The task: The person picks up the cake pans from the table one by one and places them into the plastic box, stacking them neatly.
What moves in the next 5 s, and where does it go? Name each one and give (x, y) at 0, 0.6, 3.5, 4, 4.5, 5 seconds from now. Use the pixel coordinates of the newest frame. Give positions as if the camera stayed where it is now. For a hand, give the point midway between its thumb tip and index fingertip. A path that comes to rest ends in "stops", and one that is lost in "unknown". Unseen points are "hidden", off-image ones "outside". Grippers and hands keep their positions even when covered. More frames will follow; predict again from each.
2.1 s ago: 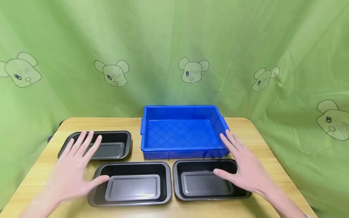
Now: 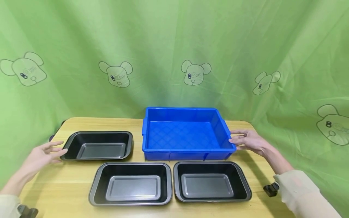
dark metal loaf pan: (98, 146) (98, 146) (110, 124) (130, 120) (146, 118) (163, 119)
left hand: (75, 146) (80, 145) (89, 125) (108, 119) (125, 115) (143, 115)

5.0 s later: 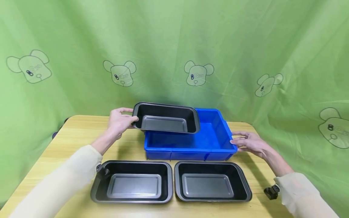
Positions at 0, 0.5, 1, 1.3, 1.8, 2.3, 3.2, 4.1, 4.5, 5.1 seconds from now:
dark metal loaf pan: (166, 118) (176, 121) (183, 123) (186, 126) (187, 132) (188, 134) (194, 138) stops
left hand: (145, 115) (157, 117) (165, 119) (169, 121) (171, 125) (173, 128) (176, 135) (170, 127) (160, 123) (136, 125)

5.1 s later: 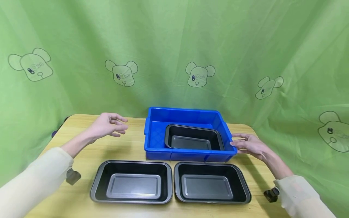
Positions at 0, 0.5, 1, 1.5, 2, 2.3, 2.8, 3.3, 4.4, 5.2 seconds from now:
dark metal loaf pan: (133, 181) (133, 181) (133, 181) (133, 181) (132, 182) (132, 182) (132, 181) (129, 180) (128, 169) (138, 155)
left hand: (137, 125) (121, 139) (118, 154) (119, 163) (119, 165) (119, 165) (118, 164) (114, 161) (112, 149) (121, 133)

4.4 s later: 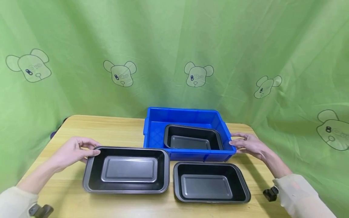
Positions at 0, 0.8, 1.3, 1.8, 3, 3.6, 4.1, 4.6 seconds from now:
dark metal loaf pan: (128, 170) (137, 155) (148, 144) (162, 137) (184, 129) (190, 131) (191, 132) (193, 134)
left hand: (111, 149) (119, 133) (130, 123) (144, 116) (169, 111) (175, 116) (177, 118) (179, 121)

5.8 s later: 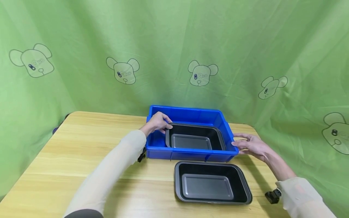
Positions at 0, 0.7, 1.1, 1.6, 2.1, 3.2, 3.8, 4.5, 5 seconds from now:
left hand: (181, 125) (179, 126) (177, 123) (176, 124) (174, 128) (176, 156) (180, 165) (189, 165) (191, 166)

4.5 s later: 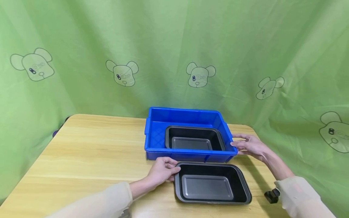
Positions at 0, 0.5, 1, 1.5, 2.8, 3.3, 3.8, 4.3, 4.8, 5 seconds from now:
dark metal loaf pan: (212, 183) (212, 182) (212, 183) (211, 184) (198, 186) (194, 185) (193, 180) (188, 174) (185, 159) (185, 155)
left hand: (188, 166) (190, 167) (191, 167) (190, 167) (178, 166) (175, 165) (173, 159) (167, 152) (164, 138) (164, 133)

